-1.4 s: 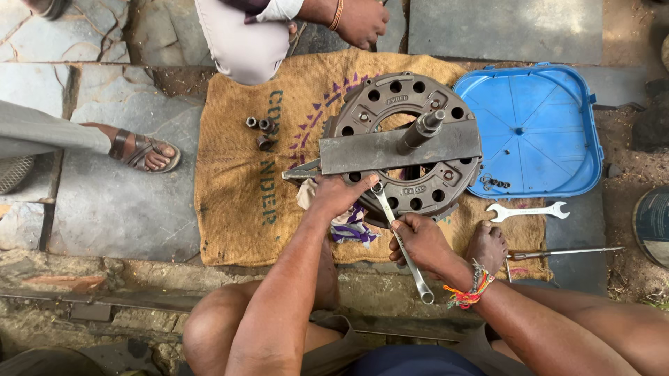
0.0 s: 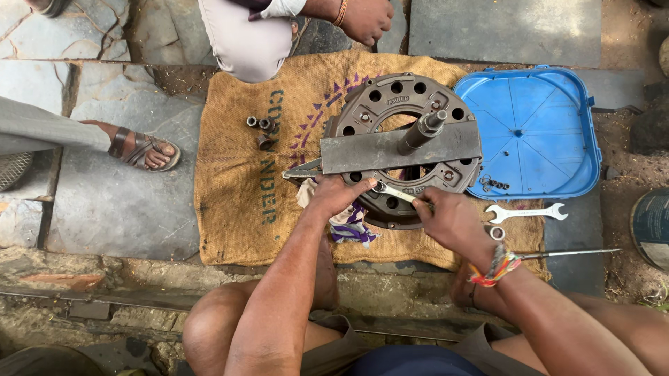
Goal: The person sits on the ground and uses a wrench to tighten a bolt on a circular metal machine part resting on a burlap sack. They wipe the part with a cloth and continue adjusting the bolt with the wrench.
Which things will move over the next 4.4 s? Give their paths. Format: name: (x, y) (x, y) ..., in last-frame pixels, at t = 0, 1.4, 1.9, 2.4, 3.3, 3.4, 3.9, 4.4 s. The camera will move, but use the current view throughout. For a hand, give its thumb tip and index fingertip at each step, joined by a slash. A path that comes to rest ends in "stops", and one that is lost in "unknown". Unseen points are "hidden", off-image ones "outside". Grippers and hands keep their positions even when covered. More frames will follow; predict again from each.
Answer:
silver ring spanner: (438, 210) (425, 220) (418, 236) (399, 245) (421, 233) (439, 208) (417, 236) (400, 243)
left hand: (373, 183)/(341, 171) (374, 180)/(344, 165) (374, 180)/(343, 181) (376, 184)/(345, 177) (379, 183)/(345, 164) (378, 185)/(357, 168) (378, 184)/(348, 163) (379, 181)/(348, 165)
right hand: (417, 202)/(427, 205) (413, 216)/(418, 223) (402, 220)/(402, 229) (391, 230)/(389, 238) (405, 218)/(402, 224) (420, 204)/(428, 210) (401, 222)/(400, 220) (395, 225)/(392, 234)

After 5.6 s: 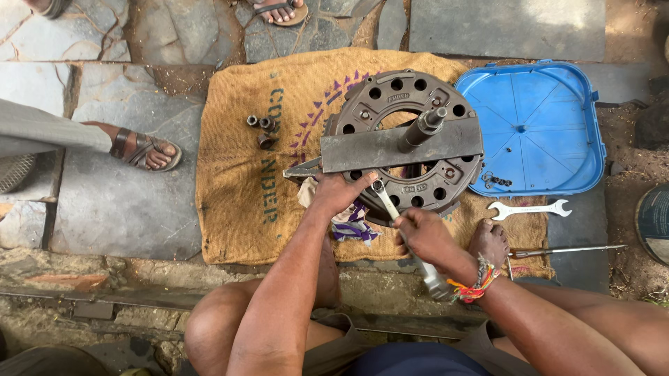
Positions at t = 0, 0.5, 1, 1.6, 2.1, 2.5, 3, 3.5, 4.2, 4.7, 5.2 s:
silver ring spanner: (410, 239) (403, 244) (417, 234) (441, 206) (415, 236) (414, 236) (439, 210) (403, 244) (401, 242) (427, 224) (425, 226)
right hand: (395, 221)/(394, 229) (395, 225)/(392, 233) (402, 216)/(403, 224) (420, 200)/(431, 207) (400, 216)/(400, 227) (400, 218)/(400, 225) (419, 204)/(428, 207) (396, 223)/(393, 232) (394, 224)/(392, 234) (413, 212)/(418, 218) (409, 213)/(410, 219)

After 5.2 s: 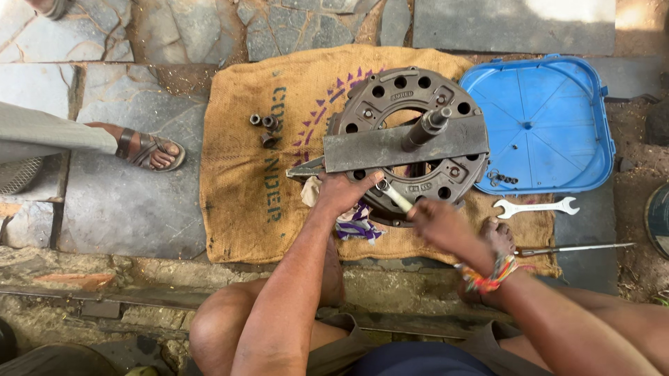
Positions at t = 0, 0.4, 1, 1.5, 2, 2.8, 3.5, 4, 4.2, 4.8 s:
silver ring spanner: (429, 227) (422, 233) (421, 233) (428, 223) (446, 205) (410, 222) (409, 196) (408, 205) (404, 211) (410, 149)
small metal nut: (383, 185) (381, 187) (380, 187) (380, 189) (381, 185) (374, 185) (371, 193) (373, 169) (374, 156) (381, 85)
left hand: (381, 179)/(354, 167) (381, 180)/(350, 170) (379, 178)/(348, 160) (378, 182)/(356, 163) (374, 179)/(353, 163) (368, 168)/(338, 180) (370, 195)/(360, 180) (365, 198)/(364, 188) (362, 199)/(358, 190) (377, 98)/(361, 89)
right hand: (412, 213)/(413, 220) (407, 216)/(410, 228) (406, 215)/(410, 225) (415, 214)/(422, 223) (420, 197)/(431, 198) (409, 211)/(407, 225) (430, 210)/(427, 223) (421, 232)/(424, 238) (412, 237)/(420, 235) (412, 160)/(411, 154)

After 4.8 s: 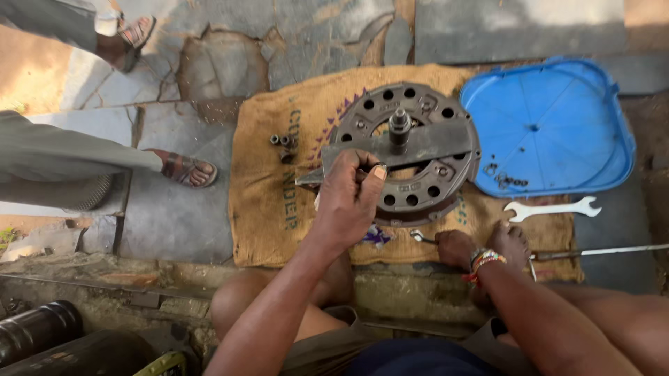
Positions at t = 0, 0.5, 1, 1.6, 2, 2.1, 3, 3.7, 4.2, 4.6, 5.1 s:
silver ring spanner: (452, 245) (440, 286) stops
white and purple cloth: (370, 234) (370, 234) (393, 245) (423, 260) (421, 254) (424, 243) (431, 249) (434, 224) (434, 236) (433, 220) (435, 255)
small metal nut: (378, 166) (333, 159) (351, 239) hidden hidden hidden hidden hidden hidden hidden (422, 202)
left hand: (377, 174)/(370, 170) (341, 172)/(343, 173) (357, 241)/(356, 249) (424, 249)/(431, 244) (418, 239)/(430, 235) (414, 235)/(426, 233) (427, 228)/(421, 220) (425, 220)/(421, 214) (416, 209)/(412, 208) (428, 221)/(423, 222) (419, 214)/(422, 206)
right hand: (440, 244)/(439, 239) (354, 239)/(355, 224) (358, 317)/(354, 305) (437, 255)/(437, 228) (433, 240)/(431, 220) (432, 233)/(428, 219) (449, 224)/(443, 209) (434, 229)/(434, 215) (446, 227)/(447, 210) (435, 230)/(436, 215) (451, 230)/(447, 213)

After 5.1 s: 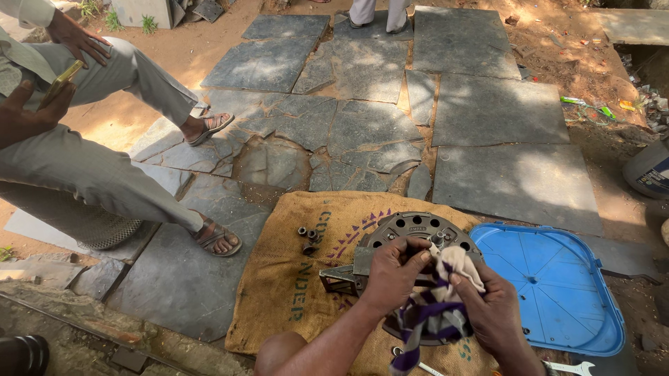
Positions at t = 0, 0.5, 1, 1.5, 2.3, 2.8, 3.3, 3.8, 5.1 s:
white and purple cloth: (441, 298) (436, 293) (436, 300) (443, 334) outside outside (392, 364) (375, 367) (413, 359)
left hand: (428, 259)/(431, 252) (433, 271)/(433, 269) (435, 273)/(431, 275) (439, 308)/(441, 300) outside/(399, 361) outside/(406, 355) outside/(371, 339) outside/(354, 347) (393, 361)/(404, 353)
right hand: (454, 279)/(450, 264) (439, 282)/(440, 273) (439, 285)/(438, 277) (456, 300)/(439, 296) outside/(459, 363) (436, 360)/(429, 344) (403, 354)/(401, 333) (378, 354)/(378, 345) (415, 353)/(414, 341)

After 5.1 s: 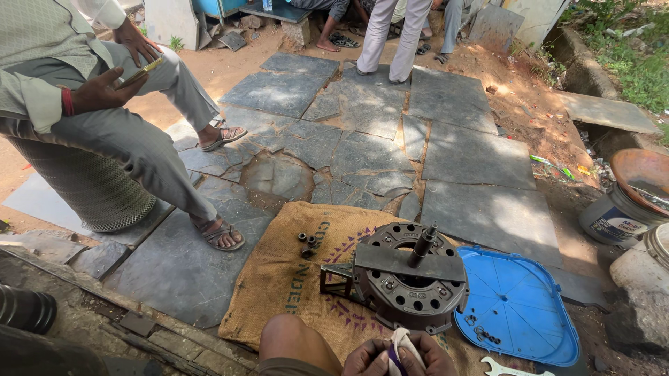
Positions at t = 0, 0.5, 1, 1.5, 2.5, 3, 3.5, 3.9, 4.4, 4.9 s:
white and purple cloth: (400, 353) (398, 360) (395, 367) (395, 361) (365, 266) (364, 266) (362, 269) (373, 273) (376, 275) (384, 278)
silver open-ended wrench: (520, 373) (520, 373) (520, 373) (520, 373) (520, 373) (520, 373) outside (514, 373) (508, 353) (480, 354)
small metal nut: hidden hidden (407, 351) (441, 338) (508, 335) (504, 348) hidden hidden hidden hidden
left hand: (383, 352)/(393, 348) (380, 343)/(389, 349) (393, 357)/(396, 356) (393, 341)/(393, 330) (384, 278)/(376, 262) (386, 279)/(378, 262) (385, 287)/(374, 266) (397, 290)/(387, 270) (403, 286)/(396, 266) (400, 300)/(405, 282)
right hand: (402, 348)/(401, 340) (394, 345)/(394, 340) (407, 355)/(406, 343) (442, 344)/(438, 332) (500, 334)/(503, 335) (500, 350)/(504, 353) outside (488, 362)/(489, 363) (496, 341)/(492, 339) (474, 352)/(465, 345)

